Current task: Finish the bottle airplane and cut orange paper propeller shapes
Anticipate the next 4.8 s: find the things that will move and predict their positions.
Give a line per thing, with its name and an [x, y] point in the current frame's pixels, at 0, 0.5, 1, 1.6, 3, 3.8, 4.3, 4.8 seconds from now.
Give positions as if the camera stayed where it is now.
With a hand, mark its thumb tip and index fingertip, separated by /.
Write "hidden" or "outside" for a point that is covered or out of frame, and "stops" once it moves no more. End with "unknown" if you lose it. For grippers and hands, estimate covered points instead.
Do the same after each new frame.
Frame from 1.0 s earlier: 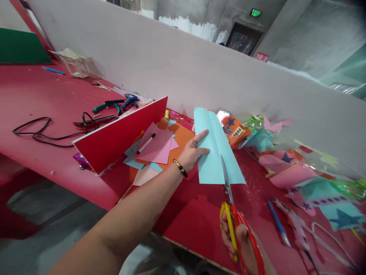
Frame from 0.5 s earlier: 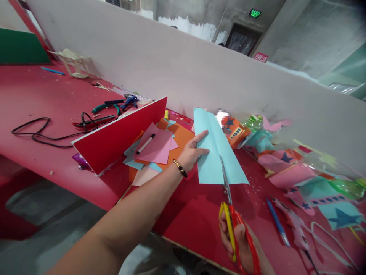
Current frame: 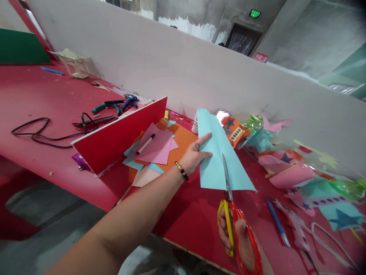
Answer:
red and yellow handled scissors: [232, 203] [231, 204] [231, 203] [230, 200] [233, 201] [231, 196] [228, 193] [228, 189]
light blue paper: [216, 153] [215, 153] [214, 154] [210, 163] [212, 168] stops
left hand: [214, 155]/[211, 134] [214, 155]/[212, 134] [216, 157]/[212, 134] [212, 156]/[210, 141] [213, 163]/[210, 147] stops
right hand: [240, 214]/[225, 215] [234, 219]/[221, 220] [226, 211]/[219, 202] [235, 204]/[220, 211] [245, 207]/[228, 220] [242, 201]/[225, 215] [237, 198]/[221, 214] [234, 192]/[220, 212]

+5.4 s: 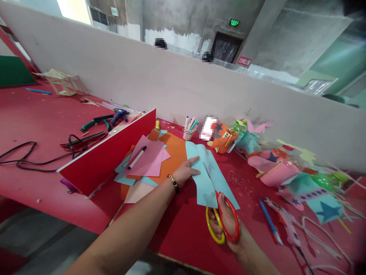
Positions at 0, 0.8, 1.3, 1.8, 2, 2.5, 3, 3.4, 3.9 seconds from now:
red and yellow handled scissors: [217, 195] [217, 191] [216, 186] [214, 186] [214, 186] [211, 187] [210, 186] [211, 186] [210, 183]
light blue paper: [204, 174] [204, 175] [203, 177] [202, 177] [200, 179] [196, 184] stops
left hand: [203, 173]/[200, 157] [203, 173]/[199, 157] [203, 174]/[200, 158] [203, 174]/[200, 157] [200, 166]/[196, 153] stops
right hand: [221, 193]/[212, 212] [217, 187]/[211, 204] [217, 184]/[212, 203] unknown

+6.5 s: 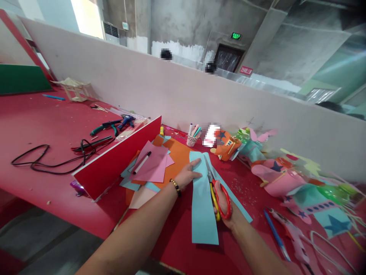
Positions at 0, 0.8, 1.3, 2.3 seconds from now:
light blue paper: [202, 197] [199, 197] [189, 195] [200, 193]
light blue paper strip: [230, 194] [230, 194] [230, 194] [226, 184]
left hand: [204, 175]/[201, 158] [200, 167]/[193, 153] [197, 152]/[191, 153] [196, 153]/[193, 155]

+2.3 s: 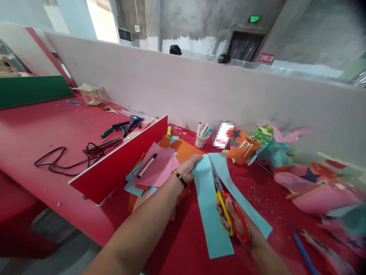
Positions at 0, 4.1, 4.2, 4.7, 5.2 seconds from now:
red and yellow handled scissors: [221, 191] outside outside [267, 266] [267, 266]
light blue paper: [209, 205] [232, 168] [226, 167] [241, 182] [248, 191]
left hand: [204, 156]/[201, 158] [208, 155]/[201, 154] [203, 157]/[197, 155] [218, 168]/[213, 166] [227, 191]/[221, 173]
right hand: [226, 197]/[218, 205] outside outside [259, 216]/[259, 209] [247, 218]/[247, 211]

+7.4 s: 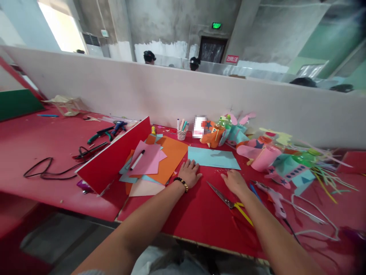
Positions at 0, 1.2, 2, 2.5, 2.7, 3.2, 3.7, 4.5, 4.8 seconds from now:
large orange paper sheet: [171, 157] [172, 150] [164, 146] [185, 175] [200, 207] [198, 220] [195, 219] [197, 197] [199, 192]
left hand: [203, 174]/[199, 164] [172, 162]/[169, 163] [159, 151]/[156, 156] [180, 198]/[183, 203] [181, 225]/[179, 226] [169, 182]/[179, 172] [178, 174]/[178, 176] [177, 227]/[184, 198] [180, 227]/[188, 212]
right hand: [223, 174]/[227, 175] [213, 214]/[212, 209] [214, 214]/[212, 209] [219, 209]/[222, 193] [225, 209]/[234, 184] [240, 235]/[234, 236] [233, 258]/[229, 244] [231, 243]/[215, 222] [230, 232]/[219, 217]

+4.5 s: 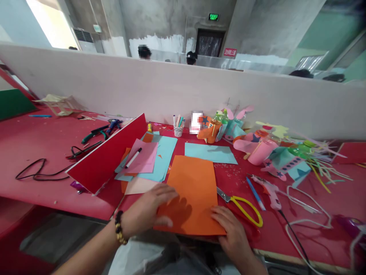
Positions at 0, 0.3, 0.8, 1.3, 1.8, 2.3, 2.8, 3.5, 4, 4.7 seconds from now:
large orange paper sheet: [192, 192] [194, 188] [195, 186] [195, 184] stops
left hand: [171, 223]/[179, 194] [175, 223]/[183, 207] [175, 215]/[177, 215] [176, 206]/[168, 210] [175, 206]/[169, 209] [175, 205]/[169, 209] [174, 204]/[169, 207] [181, 209]/[186, 200] [200, 242]/[204, 214] [198, 239]/[202, 213]
right hand: [226, 236]/[210, 217] [226, 225]/[214, 211] [219, 224]/[217, 224] [215, 211]/[221, 217] [213, 210]/[219, 214] [212, 210]/[218, 213] [213, 209]/[218, 213] [213, 208]/[217, 211] [213, 207]/[217, 210] [190, 248]/[194, 211]

